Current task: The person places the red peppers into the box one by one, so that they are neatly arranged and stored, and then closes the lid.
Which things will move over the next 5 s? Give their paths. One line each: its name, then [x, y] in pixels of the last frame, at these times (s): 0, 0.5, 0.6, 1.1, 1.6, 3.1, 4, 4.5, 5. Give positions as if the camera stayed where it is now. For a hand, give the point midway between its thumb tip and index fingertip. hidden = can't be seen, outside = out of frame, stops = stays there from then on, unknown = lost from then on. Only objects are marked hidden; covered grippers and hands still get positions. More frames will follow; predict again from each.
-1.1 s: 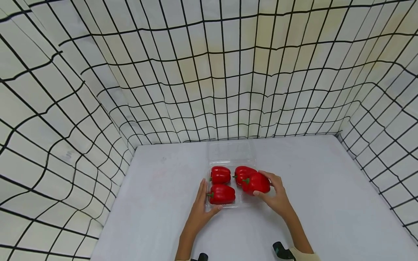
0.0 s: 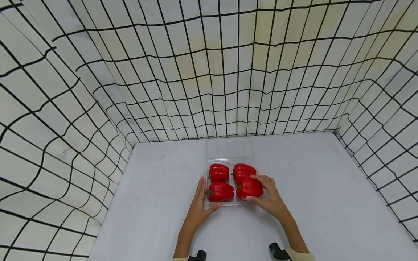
clear plastic hinged box lid: [229, 148] [229, 148] [229, 148] [229, 148] [229, 148] [229, 148] [229, 146] [229, 138] [231, 152]
right hand: [241, 188] [238, 190] [237, 189] [237, 189] [237, 190] [253, 150] [247, 151] [247, 148] [253, 157]

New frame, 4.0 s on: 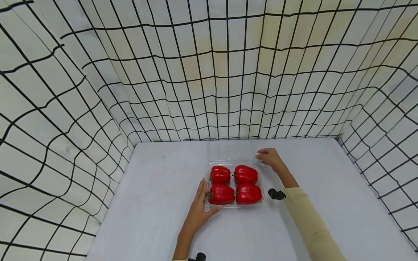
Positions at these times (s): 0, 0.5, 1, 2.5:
clear plastic hinged box lid: [232, 149] [232, 141] [234, 155] [236, 185]
right hand: [249, 154] [249, 151] [255, 161] [257, 202]

